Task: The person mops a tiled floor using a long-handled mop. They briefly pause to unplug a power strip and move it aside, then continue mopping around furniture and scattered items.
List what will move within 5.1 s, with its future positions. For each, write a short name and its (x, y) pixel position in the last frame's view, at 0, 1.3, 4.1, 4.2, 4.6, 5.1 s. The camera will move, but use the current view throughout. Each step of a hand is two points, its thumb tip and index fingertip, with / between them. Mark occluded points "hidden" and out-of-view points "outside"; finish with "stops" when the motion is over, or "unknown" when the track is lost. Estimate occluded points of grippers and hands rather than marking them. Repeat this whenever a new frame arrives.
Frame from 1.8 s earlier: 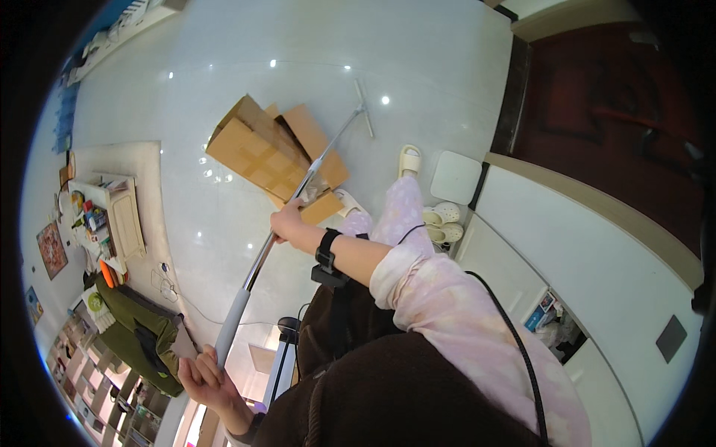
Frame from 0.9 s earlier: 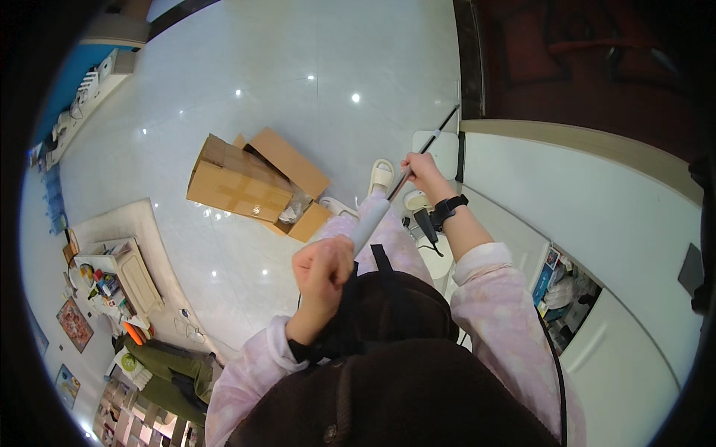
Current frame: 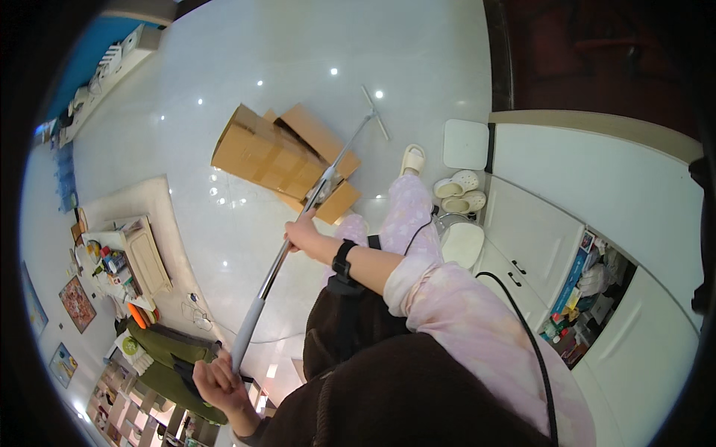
long-handled gray mop: (310, 203) (270, 236) hidden hidden (471, 351) (477, 346)
left hand: (195, 361)/(211, 386) (150, 363)/(164, 383) unknown
right hand: (288, 226)/(304, 216) (250, 245)/(263, 239) (412, 246)/(411, 240) (418, 230)/(410, 223) (447, 315)/(440, 299) (466, 347)/(467, 336)

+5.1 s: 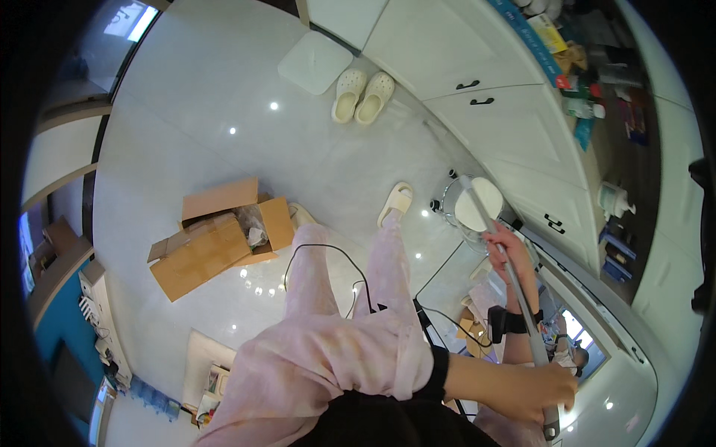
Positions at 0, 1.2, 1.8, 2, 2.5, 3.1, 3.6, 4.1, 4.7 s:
long-handled gray mop: (494, 232) (450, 190) (421, 205) (430, 161) (394, 218) (375, 233) (396, 231) (445, 259) (471, 252)
pair of cream clogs: (362, 96) (352, 111) (282, 197) (281, 203) (285, 184) (353, 102) (360, 99) stops
left hand: (543, 419)/(558, 412) (349, 115)/(340, 111) (277, 209)/(268, 208) (276, 214)/(268, 214) (281, 191)/(273, 189) (351, 104)/(342, 101) (326, 197)/(325, 197) (255, 265)/(258, 263) outside/(509, 442)
right hand: (493, 241)/(486, 223) (457, 214)/(458, 205) (426, 220)/(423, 207) (430, 157)/(427, 147) (400, 231)/(398, 217) (395, 265)/(390, 252) (405, 243)/(399, 233) (452, 271)/(445, 263) (465, 233)/(455, 229)

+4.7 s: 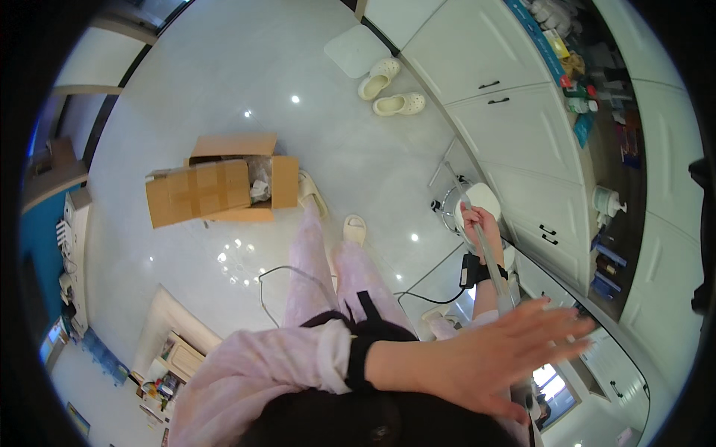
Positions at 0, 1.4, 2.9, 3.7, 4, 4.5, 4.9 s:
long-handled gray mop: (475, 226) (260, 383) (249, 438) (300, 386) (224, 363) (158, 265) (168, 319)
left hand: (520, 407)/(570, 338) outside outside outside outside outside outside/(224, 446)
right hand: (472, 205)/(463, 202) (274, 343)/(278, 332) (271, 388)/(273, 386) (305, 392)/(299, 392) (233, 369)/(239, 369) (150, 260)/(161, 267) (166, 317)/(174, 322)

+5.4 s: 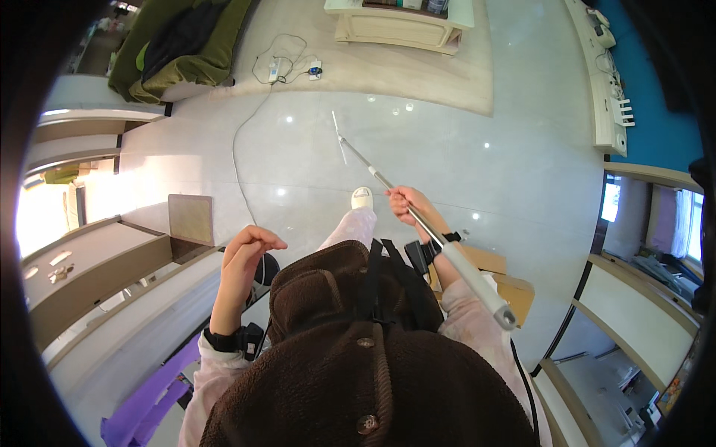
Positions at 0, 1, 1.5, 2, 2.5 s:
long-handled gray mop: (403, 201) (511, 260) (520, 294) (546, 185) (541, 246)
left hand: (261, 245)/(274, 242) (452, 140)/(463, 149) (515, 128)/(522, 141) (524, 47)/(531, 57) (564, 71)/(568, 83)
right hand: (393, 190)/(393, 193) (517, 261)/(507, 251) (522, 307)/(517, 296) (550, 188)/(546, 179) (543, 250)/(541, 240)

